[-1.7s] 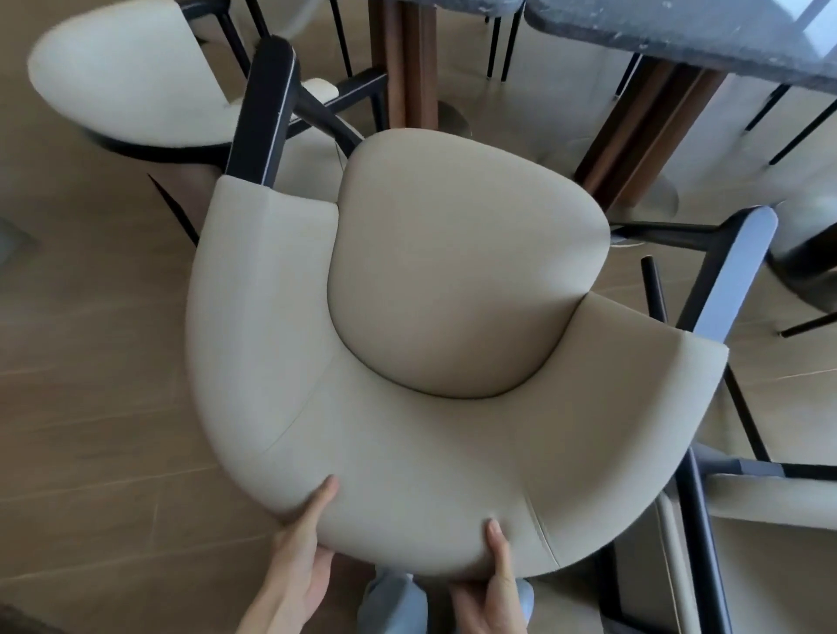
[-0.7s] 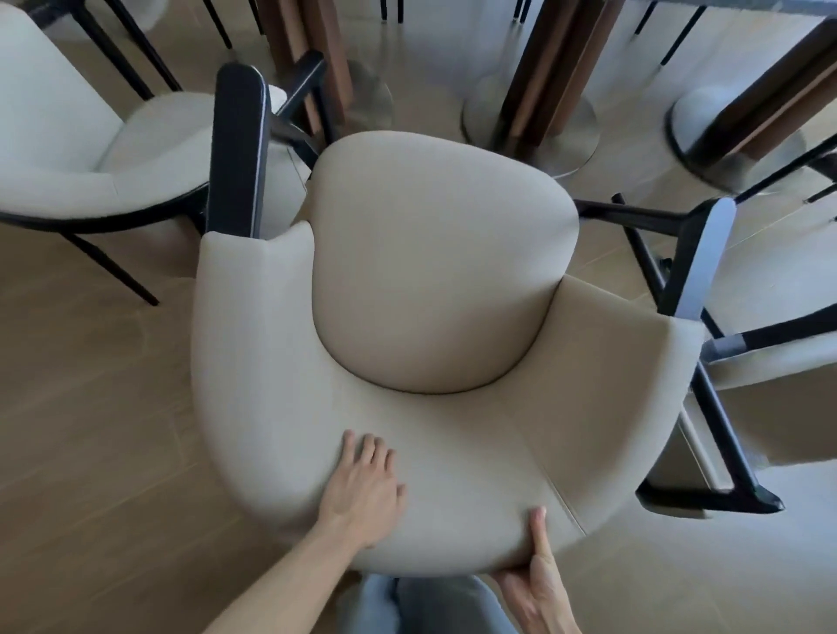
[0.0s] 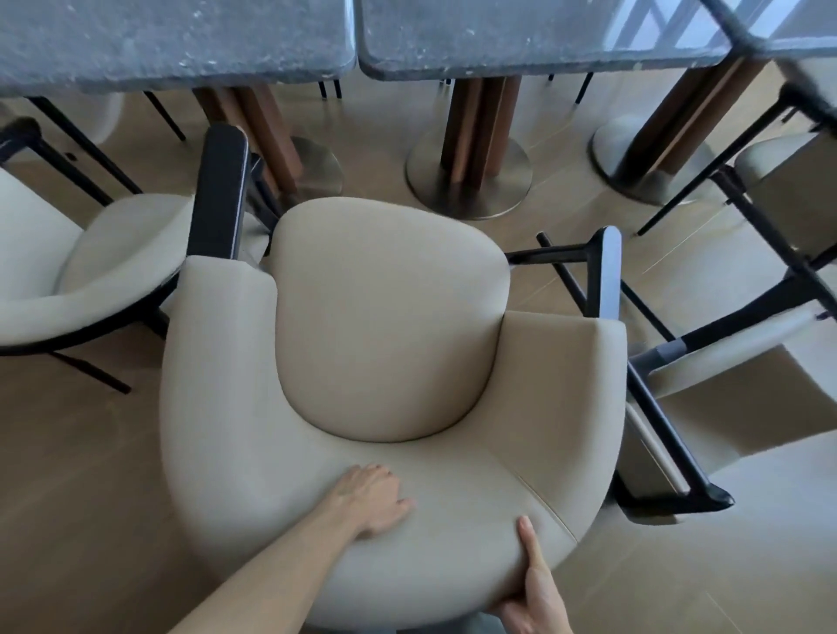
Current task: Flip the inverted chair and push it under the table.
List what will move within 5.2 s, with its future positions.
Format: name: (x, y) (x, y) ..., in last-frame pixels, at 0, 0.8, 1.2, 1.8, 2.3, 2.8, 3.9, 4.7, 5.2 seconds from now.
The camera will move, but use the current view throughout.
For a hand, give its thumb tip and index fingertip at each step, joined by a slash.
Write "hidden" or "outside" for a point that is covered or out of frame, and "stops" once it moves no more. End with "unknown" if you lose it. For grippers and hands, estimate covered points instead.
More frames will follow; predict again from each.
cream armchair with black frame: (386, 386) (386, 384) (380, 387) (379, 384) (396, 385) (438, 397) (415, 352) (434, 332) (433, 333)
left hand: (409, 495)/(388, 483) (428, 495)/(402, 482) (425, 493)/(398, 489) (424, 496)/(397, 484) (413, 486)/(387, 466) (444, 519)/(420, 487) (429, 431)/(406, 430) (436, 503)/(442, 418) (398, 456)/(436, 404)
right hand: (505, 516)/(490, 526) (540, 528)/(525, 531) (519, 497)/(583, 518) (507, 426)/(518, 392) (428, 483)/(428, 458) (464, 572)/(460, 546) (452, 436)/(447, 440) (459, 433)/(460, 416) (469, 489)/(466, 413)

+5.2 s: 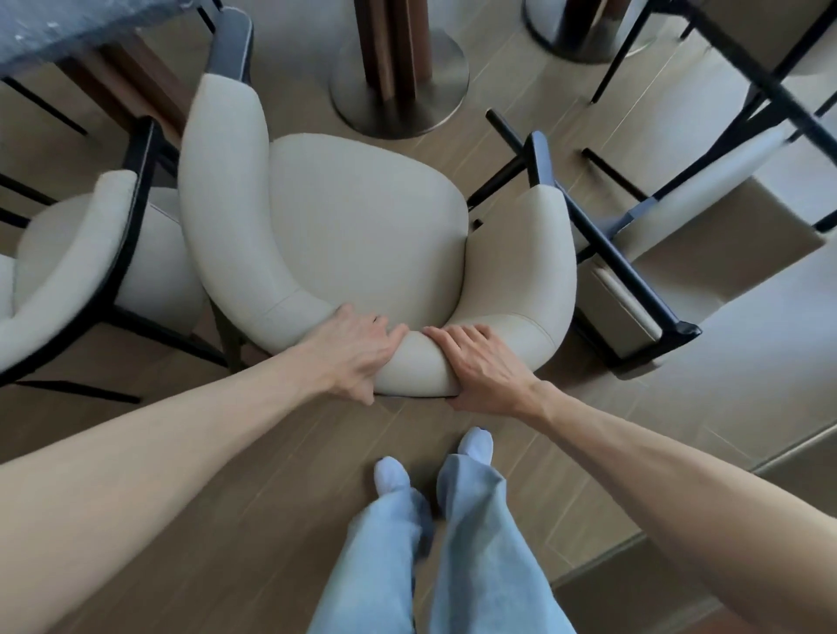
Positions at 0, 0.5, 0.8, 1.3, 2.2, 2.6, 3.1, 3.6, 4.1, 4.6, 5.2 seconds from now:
cream armchair with black frame: (373, 261) (363, 275) (369, 297) (382, 297) (346, 285) stops
cream armchair with black frame: (693, 242) (693, 242) (693, 242) (693, 242) (693, 242) (693, 242) (693, 242) (693, 242) (693, 242) (640, 284) (647, 273)
left hand: (370, 385)/(395, 329) (372, 394)/(384, 323) (365, 407)/(366, 330) (345, 426)/(361, 358) (466, 322)/(454, 292) (741, 280)/(700, 267) (793, 220)/(783, 232) (775, 277)/(779, 286) (708, 314)/(714, 325) (648, 331)/(653, 338) (659, 333)/(652, 338)
right hand: (446, 396)/(429, 330) (448, 382)/(414, 320) (440, 374)/(397, 322) (424, 400)/(392, 354) (560, 319)/(562, 280) outside/(828, 273) outside (795, 270)/(786, 282) (726, 314)/(731, 320) (678, 312)/(672, 328) (693, 306)/(683, 314)

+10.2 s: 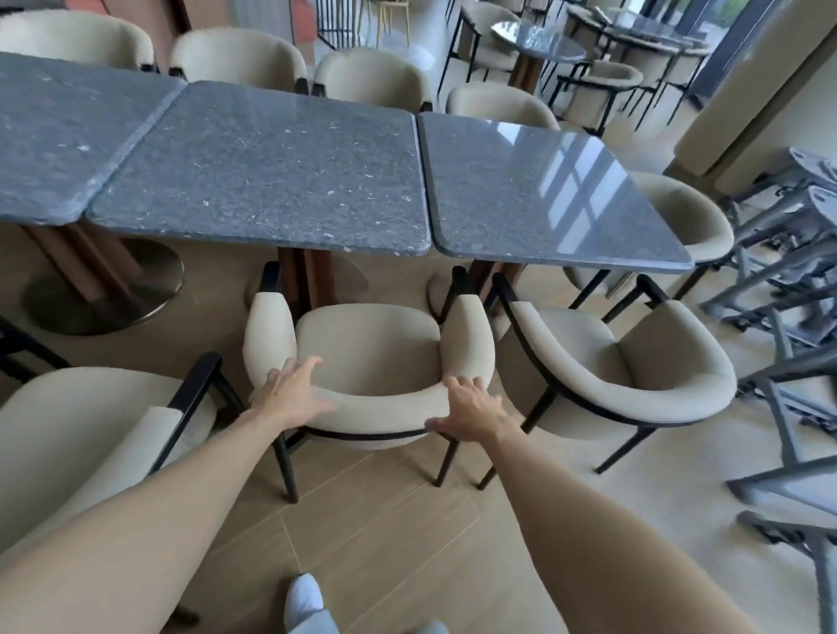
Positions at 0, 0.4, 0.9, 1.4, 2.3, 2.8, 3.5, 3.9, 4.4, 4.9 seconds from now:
cream armchair with black frame: (85, 451) (85, 451) (85, 451) (85, 451) (85, 451) (85, 451) (85, 451) (85, 451) (85, 451) (105, 475)
left hand: (334, 401)/(317, 359) (352, 441)/(347, 381) (351, 451)/(352, 400) (351, 457)/(356, 408) (372, 435)/(365, 390) (145, 344)/(159, 330) outside outside outside outside
right hand: (427, 420)/(448, 382) (407, 441)/(413, 384) (424, 437)/(415, 399) (424, 449)/(414, 406) (394, 432)/(405, 390) (198, 327)/(199, 323) outside outside outside outside

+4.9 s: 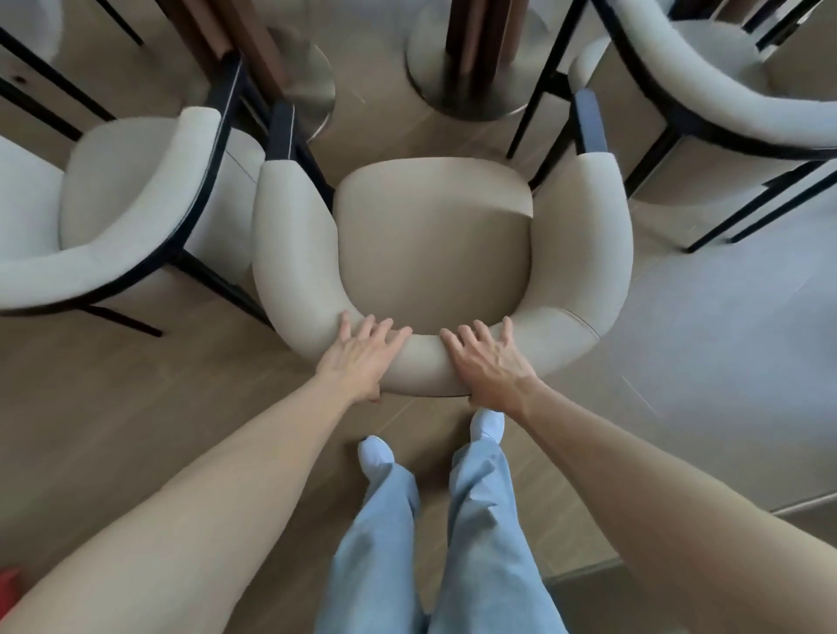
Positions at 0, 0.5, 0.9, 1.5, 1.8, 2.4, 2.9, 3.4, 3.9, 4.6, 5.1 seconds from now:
cream armchair with black frame: (435, 268) (430, 236) (418, 180) (414, 153) (414, 149) (414, 150) (427, 150) stops
cream armchair with black frame: (111, 209) (111, 209) (111, 209) (111, 209) (111, 209) (111, 209) (111, 209) (111, 209) (111, 209) (111, 209) (38, 206)
left hand: (374, 395)/(404, 324) (374, 345)/(395, 297) (385, 279)/(398, 226) (389, 248)/(399, 180) (393, 249)/(396, 180) (384, 243)/(395, 191) (404, 145)/(386, 120) outside unknown
right hand: (483, 396)/(454, 333) (482, 351)/(454, 300) (475, 270)/(445, 223) (466, 248)/(446, 180) (466, 246)/(447, 181) (473, 235)/(449, 187) (426, 184)/(446, 141) outside unknown

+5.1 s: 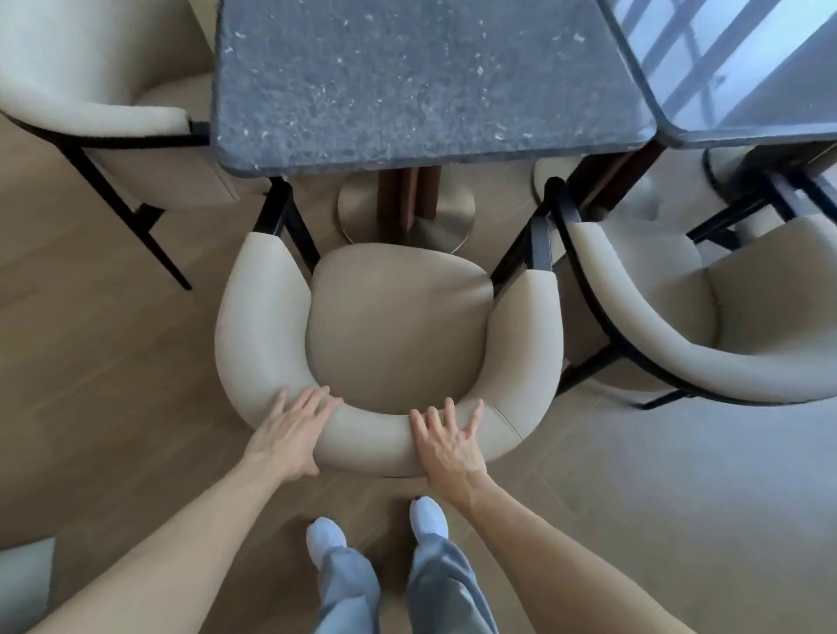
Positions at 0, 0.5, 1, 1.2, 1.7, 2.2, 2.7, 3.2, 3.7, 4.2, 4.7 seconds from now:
cream armchair with black frame: (392, 353) (395, 322) (393, 329) (392, 328) (395, 337) stops
left hand: (319, 468)/(339, 392) (345, 438)/(352, 379) (357, 448)/(359, 387) (355, 447)/(361, 382) (283, 292)/(291, 278) unknown
right hand: (438, 460)/(419, 403) (461, 406)/(436, 369) (470, 418)/(441, 375) (471, 419)/(442, 375) (310, 327)/(333, 299) unknown

